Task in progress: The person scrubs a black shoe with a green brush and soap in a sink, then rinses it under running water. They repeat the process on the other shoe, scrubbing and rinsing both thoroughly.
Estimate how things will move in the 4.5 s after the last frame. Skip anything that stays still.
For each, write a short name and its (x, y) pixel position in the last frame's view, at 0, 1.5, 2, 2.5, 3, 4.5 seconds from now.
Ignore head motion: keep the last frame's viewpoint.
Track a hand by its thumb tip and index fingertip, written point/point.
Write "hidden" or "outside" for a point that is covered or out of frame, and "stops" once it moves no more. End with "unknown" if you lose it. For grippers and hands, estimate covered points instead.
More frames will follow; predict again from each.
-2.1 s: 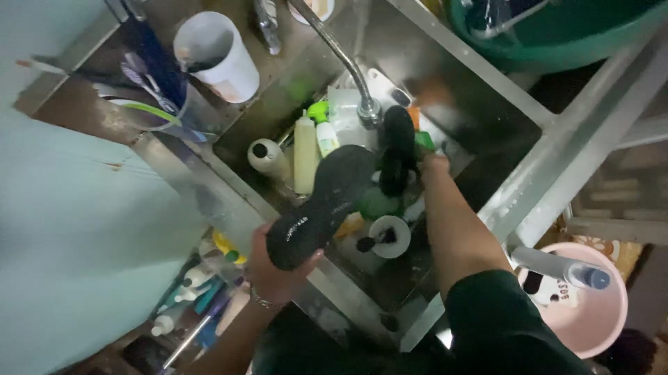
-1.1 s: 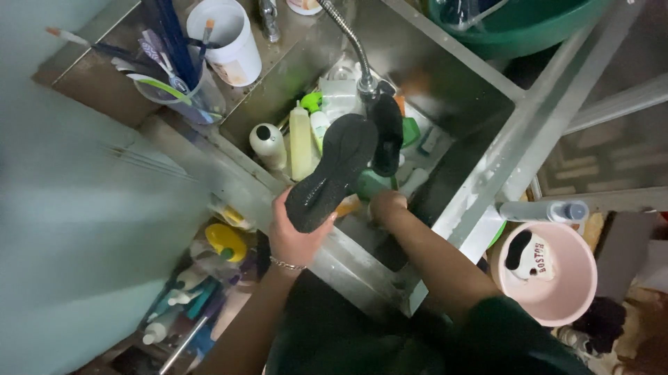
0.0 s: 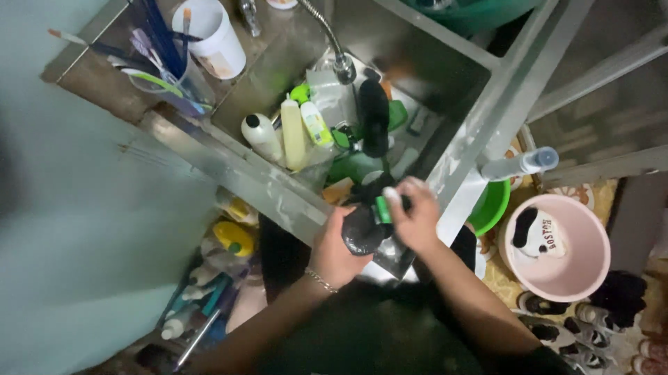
black shoe: (367, 217) (350, 231) (351, 227) (324, 246) (305, 264) (313, 248)
green scrub brush: (386, 209) (367, 219) (377, 216) (363, 221) (338, 229) (356, 211)
left hand: (372, 250)/(354, 211) (360, 254)/(339, 223) (361, 253)/(335, 220) (342, 262)/(304, 242) (309, 285)/(288, 269) (311, 289)/(281, 265)
right hand: (388, 192)/(395, 196) (374, 198)/(374, 207) (380, 197)/(383, 206) (366, 202)/(369, 210) (341, 212)/(339, 216) (362, 193)/(360, 201)

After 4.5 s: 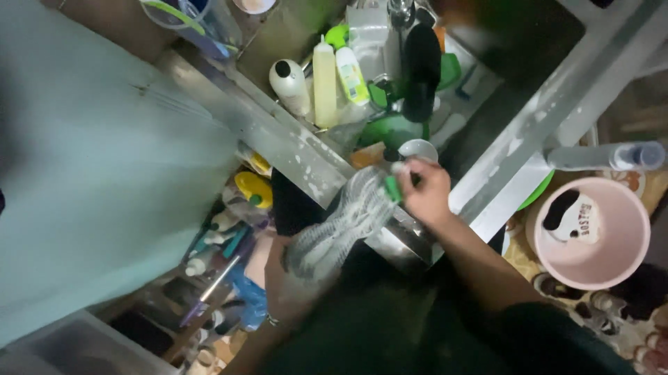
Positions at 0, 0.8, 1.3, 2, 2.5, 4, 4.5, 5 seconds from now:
black shoe: (342, 224) (342, 217) (350, 215) (362, 216) (367, 225) (420, 161) (434, 154) (420, 152)
green scrub brush: (392, 187) (390, 193) (363, 236) (389, 201) (383, 198) (474, 127) (415, 200) (399, 209)
left hand: (337, 268)/(306, 238) (343, 261)/(308, 230) (356, 247)/(324, 226) (371, 234)/(344, 220) (380, 240)/(353, 216) (431, 179)/(413, 120) (448, 183)/(440, 136) (442, 181)/(431, 128)
right hand: (402, 168)/(398, 176) (401, 184)/(397, 184) (360, 218)/(359, 210) (386, 189)/(388, 204) (389, 174)/(387, 186) (507, 123)/(532, 97) (423, 178)/(436, 181) (411, 187)/(422, 186)

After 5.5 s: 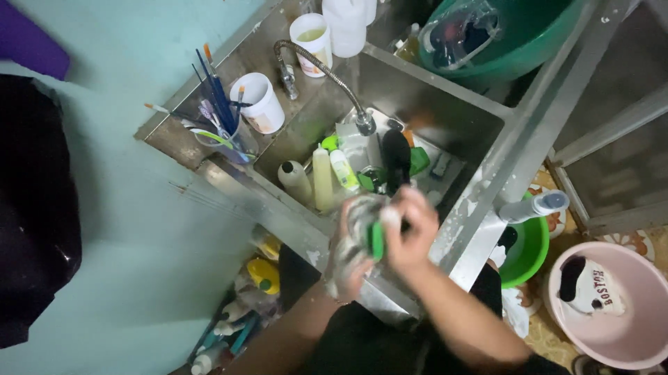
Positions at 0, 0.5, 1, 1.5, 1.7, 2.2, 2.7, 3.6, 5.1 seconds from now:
black shoe: (355, 237) (352, 227) (348, 229) (344, 230) (345, 232) (334, 243) (326, 253) (328, 270) (314, 261)
green scrub brush: (376, 240) (364, 248) (372, 240) (370, 238) (378, 225) (371, 231) (364, 247) (375, 227) (364, 273)
left hand: (362, 235)/(358, 199) (338, 224)/(326, 208) (326, 226)/(331, 204) (333, 224)/(329, 208) (334, 227)/(331, 210) (334, 235)/(319, 218) (322, 263)/(320, 264) (313, 300)/(308, 303) (288, 256)/(278, 257)
right hand: (385, 209)/(389, 222) (372, 215)/(372, 230) (381, 215)/(382, 227) (380, 215)/(381, 225) (387, 204)/(385, 219) (382, 211)/(381, 225) (368, 226)/(365, 236) (379, 217)/(378, 225) (364, 256)/(370, 255)

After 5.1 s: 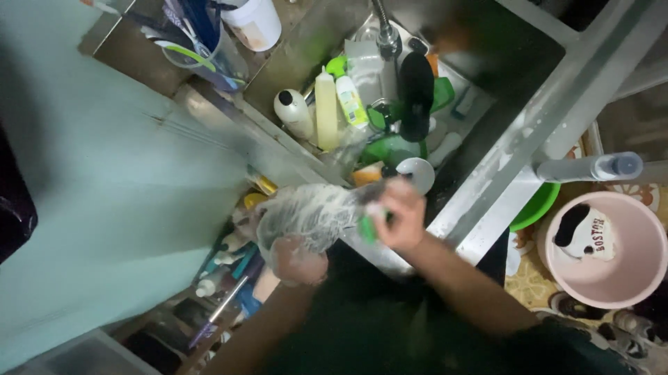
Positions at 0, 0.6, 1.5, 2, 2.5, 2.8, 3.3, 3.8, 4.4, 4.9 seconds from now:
black shoe: (315, 217) (316, 226) (316, 224) (382, 183) (393, 136) (391, 124) (386, 103) (393, 78) (418, 48) (444, 45)
green scrub brush: (368, 227) (359, 210) (362, 216) (417, 169) (424, 138) (420, 125) (415, 108) (412, 97) (429, 80) (452, 74)
left hand: (285, 210)/(273, 213) (327, 247)/(316, 248) (337, 232)/(323, 226) (366, 107)/(371, 115) outside outside (319, 0)/outside (308, 0)/outside (313, 14)/outside (311, 13)/outside
right hand: (370, 209)/(377, 207) (363, 188)/(364, 199) (366, 191)/(366, 196) (438, 134)/(398, 140) (412, 118)/(414, 123) (414, 104)/(416, 113) (405, 82)/(402, 85) (414, 68)/(408, 72) (438, 57)/(436, 62) (468, 50)/(457, 46)

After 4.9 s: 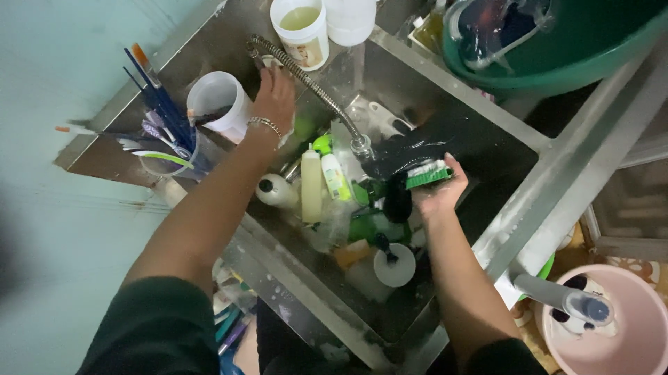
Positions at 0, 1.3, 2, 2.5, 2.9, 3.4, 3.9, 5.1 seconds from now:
black shoe: (420, 148) (359, 305) (361, 337) (358, 337) (358, 335) (360, 338) stops
green scrub brush: (428, 175) (449, 324) (416, 312) (412, 322) (405, 321) (397, 335) (399, 324) (404, 325)
metal faucet handle: (264, 65) (241, 153) hidden hidden hidden hidden hidden hidden
left hand: (295, 106)/(291, 77) (359, 343)/(309, 306) (358, 368)/(320, 329) (354, 362)/(330, 325) (357, 363)/(326, 331) (361, 362)/(333, 336) stops
right hand: (442, 156)/(432, 149) (514, 314)/(444, 277) (401, 322)/(419, 298) (412, 330)/(417, 304) (405, 331)/(406, 303) (398, 348)/(393, 318) (397, 334)/(396, 308) (401, 338)/(403, 307)

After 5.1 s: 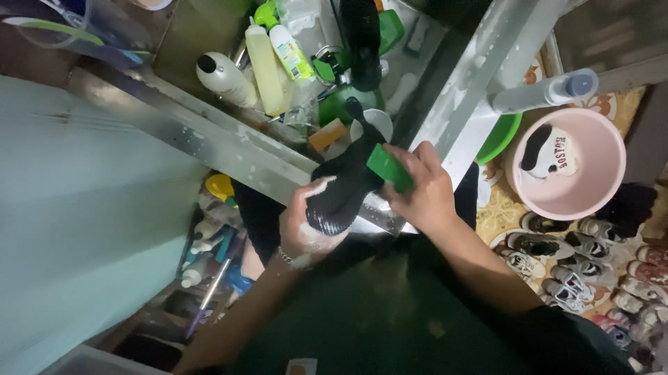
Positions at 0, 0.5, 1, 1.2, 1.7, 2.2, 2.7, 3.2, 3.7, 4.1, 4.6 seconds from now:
black shoe: (347, 185) (344, 181) (346, 183) (345, 181) (345, 182) (345, 182) (348, 184) (344, 188) (349, 179) (341, 190) (274, 128)
green scrub brush: (389, 168) (383, 168) (389, 165) (384, 170) (383, 169) (385, 164) (410, 166) (378, 164) (340, 202) (361, 159) (372, 120)
left hand: (353, 205)/(319, 187) (352, 199)/(316, 180) (348, 212)/(319, 188) (354, 211)/(318, 185) (355, 204)/(319, 184) (353, 201)/(319, 183) (350, 202)/(320, 185) (356, 200)/(323, 184) (358, 213)/(323, 176) (357, 209)/(322, 178) (301, 175)/(278, 149)
right hand: (388, 182)/(386, 149) (382, 184)/(376, 150) (389, 180)/(386, 146) (384, 185)/(378, 152) (383, 184)/(380, 154) (384, 180)/(384, 145) (399, 178)/(412, 143) (381, 182)/(383, 164) (332, 226)/(337, 201) (362, 175)/(363, 159) (374, 141)/(387, 129)

